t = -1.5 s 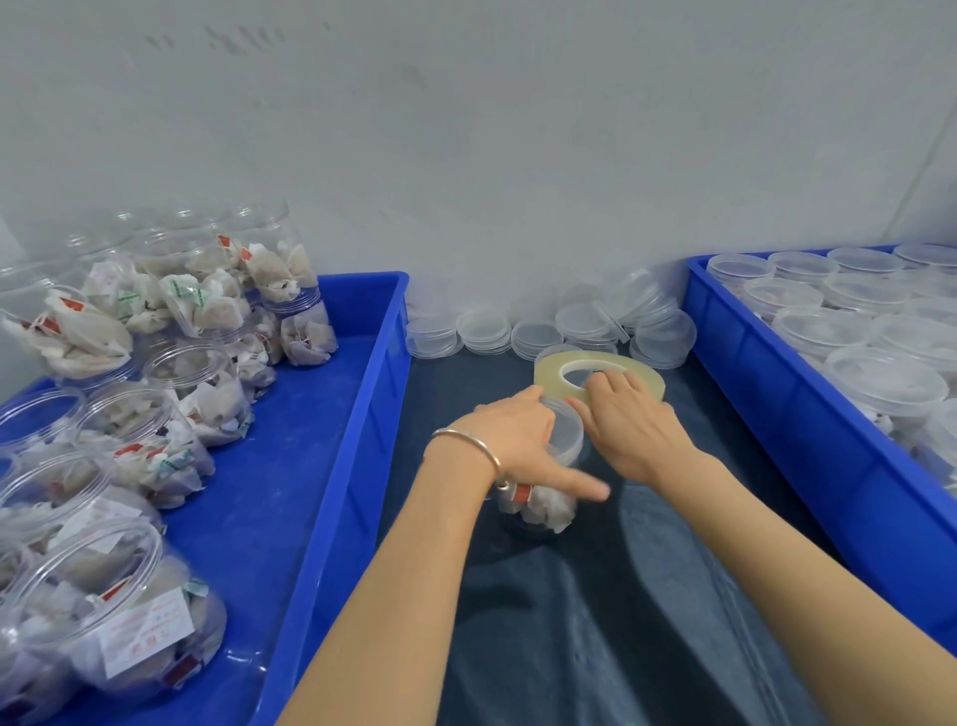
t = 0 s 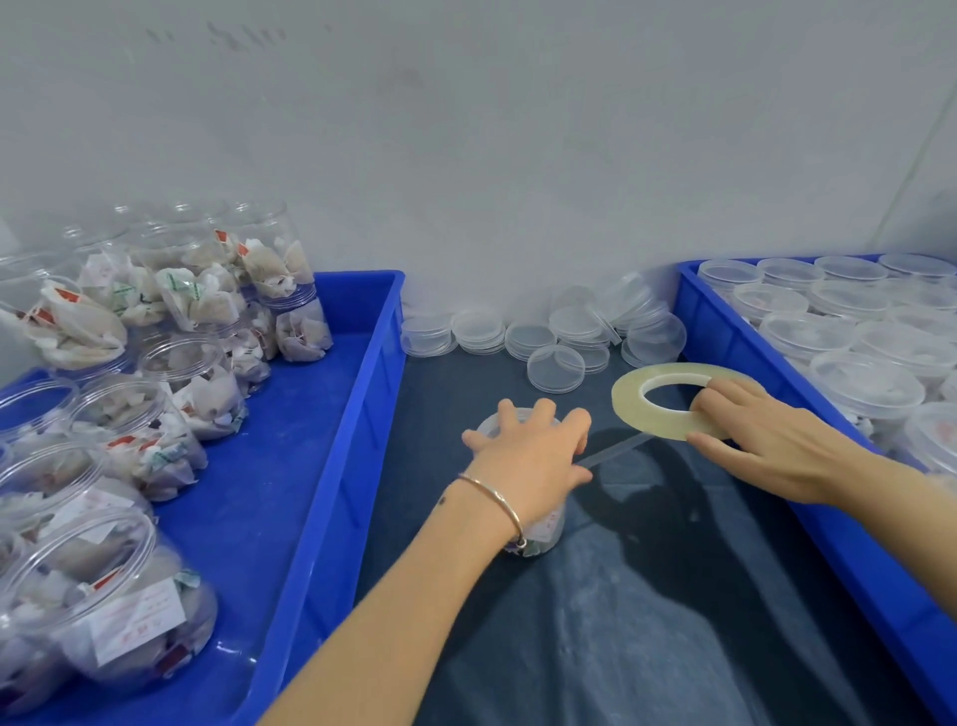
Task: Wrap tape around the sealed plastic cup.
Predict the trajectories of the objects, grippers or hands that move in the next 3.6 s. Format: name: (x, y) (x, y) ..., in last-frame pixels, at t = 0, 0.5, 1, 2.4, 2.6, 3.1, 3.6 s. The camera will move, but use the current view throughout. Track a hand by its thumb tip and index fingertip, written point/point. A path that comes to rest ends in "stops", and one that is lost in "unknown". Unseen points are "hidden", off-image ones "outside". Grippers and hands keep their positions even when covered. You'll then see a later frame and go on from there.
roll of clear yellowish tape: (685, 400) (626, 406) (634, 410) (603, 404) (600, 403) (604, 402) (631, 432)
lidded clear plastic cup of sachets: (526, 486) (537, 489) (526, 479) (518, 483) (519, 482) (508, 460) (511, 442)
left hand: (595, 477)/(573, 448) (558, 503)/(567, 403) (532, 490)/(564, 422) (570, 501)/(570, 434) (577, 451)/(560, 429) (555, 425)/(551, 412) (555, 419)/(555, 408)
right hand: (687, 430)/(710, 434) (616, 434)/(633, 428) (626, 447)/(639, 435) (576, 429)/(593, 423) (573, 427)/(588, 420) (572, 422)/(590, 419) (586, 420)/(604, 428)

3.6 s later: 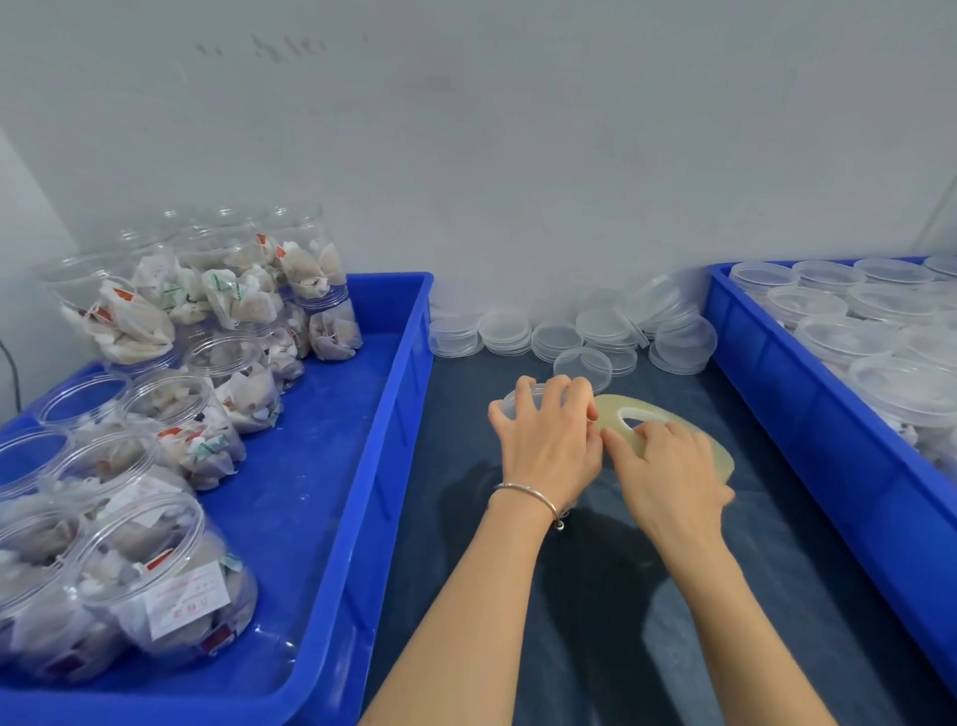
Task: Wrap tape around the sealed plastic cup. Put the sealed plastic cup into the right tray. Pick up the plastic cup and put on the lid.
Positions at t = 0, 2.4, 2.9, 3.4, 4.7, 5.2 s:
roll of clear yellowish tape: (658, 436) (651, 484) stops
lidded clear plastic cup of sachets: (538, 442) hidden hidden hidden outside outside

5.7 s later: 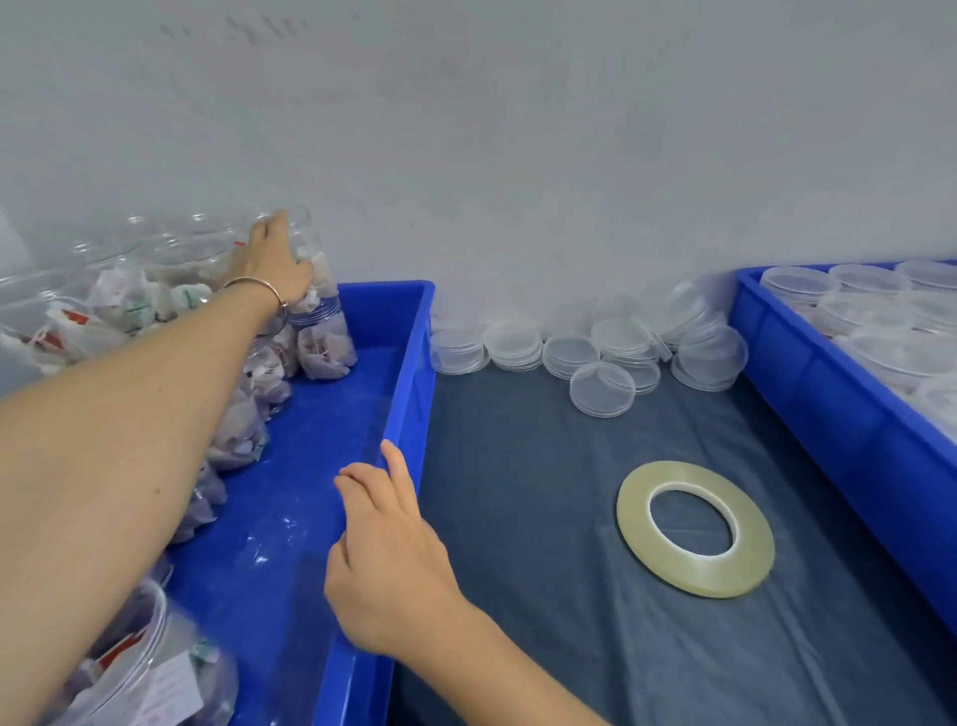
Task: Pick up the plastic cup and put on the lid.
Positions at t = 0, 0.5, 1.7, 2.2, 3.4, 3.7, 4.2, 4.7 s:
clear plastic cup of sachets: (304, 262) (310, 279) (565, 500) (567, 496) (567, 505) (568, 507) (581, 542) (589, 532)
round translucent plastic lid: (601, 389) (601, 389) (601, 389) (601, 389) (578, 469) (567, 473) (582, 510) (600, 507)
left hand: (298, 260)/(281, 216) (291, 251)/(288, 258) (634, 554)/(542, 451) (630, 547)/(550, 463) (622, 547)/(559, 470) (619, 562)/(566, 475) (621, 591)/(601, 487) (641, 602)/(585, 463)
right hand: (345, 531)/(340, 482) (349, 530)/(336, 479) (598, 452)/(607, 394) (605, 441)/(625, 402) (578, 488)/(529, 423) (532, 504)/(511, 445) (576, 559)/(524, 518) (550, 576)/(512, 480)

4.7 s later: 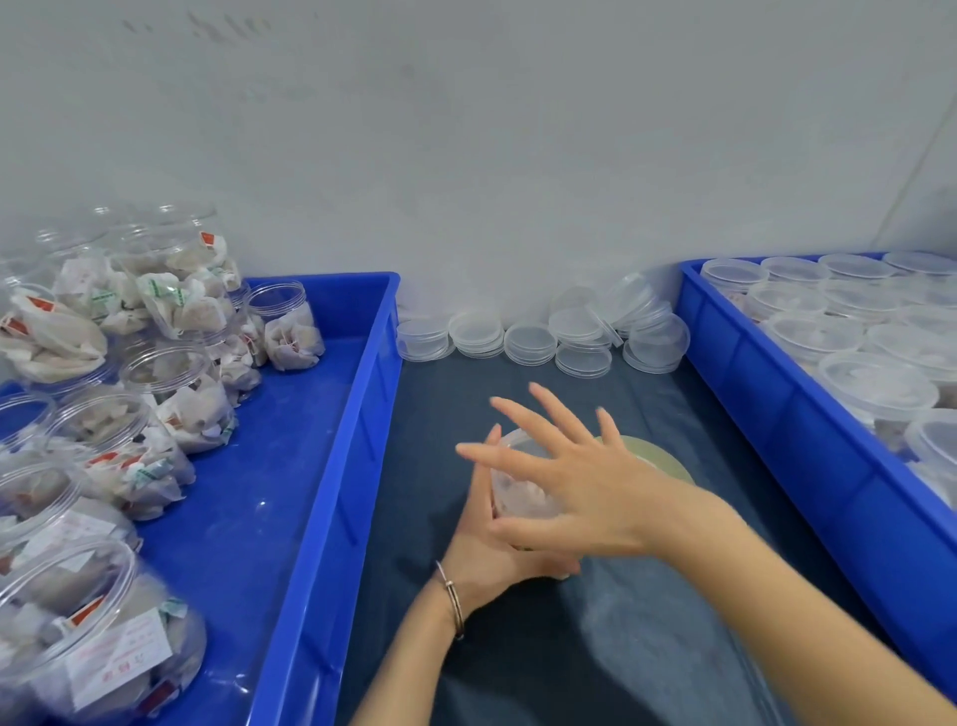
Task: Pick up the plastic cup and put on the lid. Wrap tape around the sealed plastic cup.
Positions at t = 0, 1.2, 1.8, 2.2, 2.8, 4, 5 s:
roll of clear yellowish tape: (646, 467) (639, 490) (687, 479) (680, 490) (679, 494) (730, 519) (698, 500)
clear plastic cup of sachets: (532, 494) (560, 505) (568, 507) stops
round translucent plastic lid: (532, 464) (556, 471) (565, 476) stops
left hand: (576, 552)/(529, 432) (591, 542)/(512, 428) (645, 448)/(620, 390) (631, 463)/(631, 420) (611, 452)/(619, 470) (497, 565)/(500, 525) (484, 535)/(481, 509)
right hand: (485, 522)/(456, 444) (608, 477)/(616, 447) (682, 464)/(686, 495) (645, 525)/(667, 516) (661, 538)/(673, 518) (648, 552)/(620, 491) (624, 518)/(589, 466)

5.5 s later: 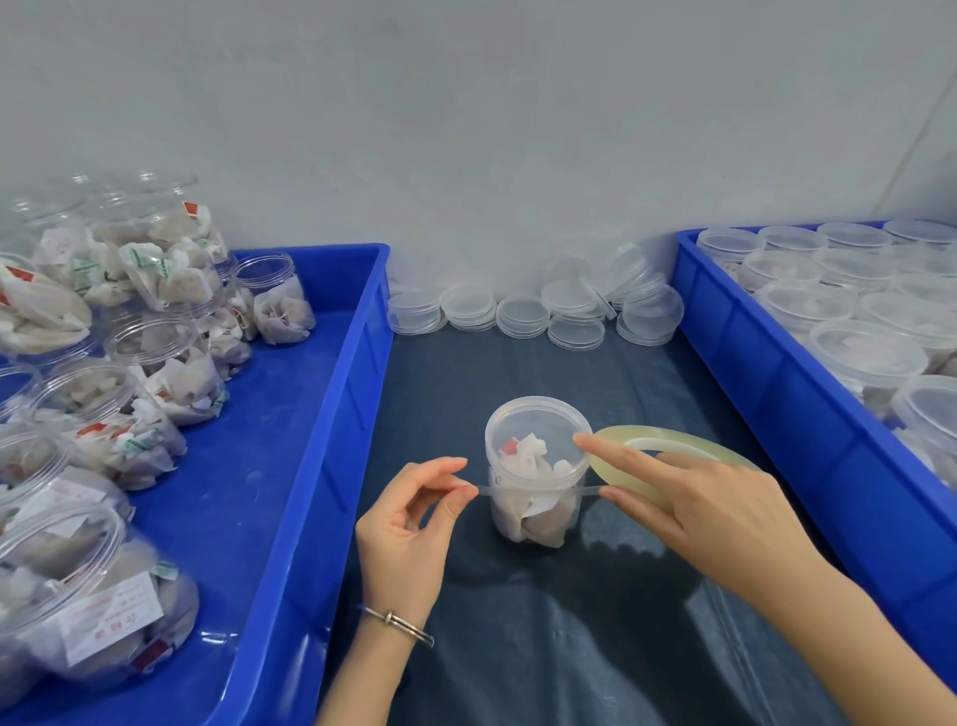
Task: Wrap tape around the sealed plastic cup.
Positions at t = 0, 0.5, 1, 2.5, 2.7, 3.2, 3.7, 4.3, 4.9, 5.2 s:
roll of clear yellowish tape: (673, 466) (667, 469) (645, 471) (635, 475) (655, 470) (683, 386) (569, 371) (588, 385) (626, 392) (600, 389)
clear plastic cup of sachets: (537, 472) (537, 472) (537, 472) (530, 470) (529, 468) (523, 471) (519, 470) (522, 471) (522, 474) (516, 470)
round translucent plastic lid: (538, 437) (538, 437) (538, 437) (528, 435) (528, 435) (524, 436) (518, 436) (519, 437) (526, 434) (513, 426)
left hand: (467, 488)/(465, 465) (467, 473)/(468, 461) (463, 514)/(460, 508) (580, 521)/(542, 431) (562, 499)/(525, 433) (556, 506)/(525, 436) (538, 512)/(513, 415) (592, 491)/(508, 388) (544, 489)/(546, 396) (521, 480)/(555, 431)
right hand: (621, 503)/(587, 439) (613, 507)/(583, 445) (605, 500)/(571, 435) (604, 514)/(563, 420) (659, 493)/(630, 452) (664, 418)/(692, 424) (549, 396)/(575, 399) (559, 423)/(584, 416) (630, 417)/(653, 423) (578, 421)/(616, 421)

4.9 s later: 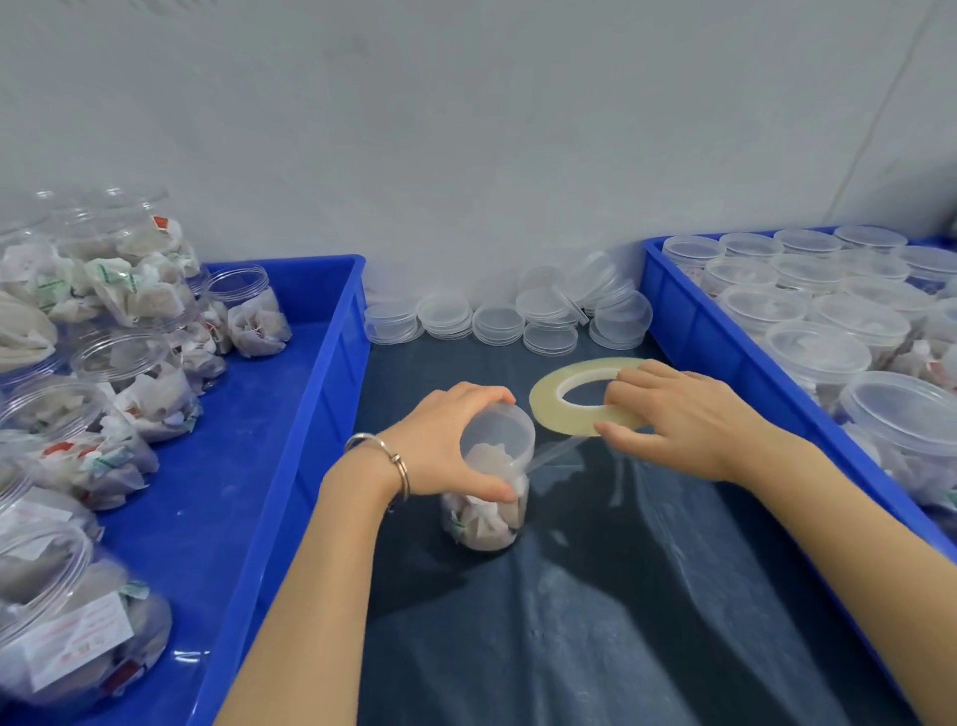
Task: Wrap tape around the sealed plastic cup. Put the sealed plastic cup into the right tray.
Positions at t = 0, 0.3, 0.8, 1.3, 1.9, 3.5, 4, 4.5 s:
roll of clear yellowish tape: (598, 395) (574, 393) (565, 395) (574, 399) (616, 408) (546, 456) stops
clear plastic cup of sachets: (487, 476) (481, 472) (480, 466) (480, 473) (482, 456) hidden hidden hidden
left hand: (516, 492)/(517, 401) (494, 483)/(526, 435) (527, 427)/(510, 398) (530, 426)/(506, 405) (530, 407)/(518, 378) unknown
right hand: (596, 419)/(620, 423) (548, 424)/(585, 423) (532, 422)/(570, 424) (539, 424)/(577, 432) (550, 410)/(591, 429) unknown

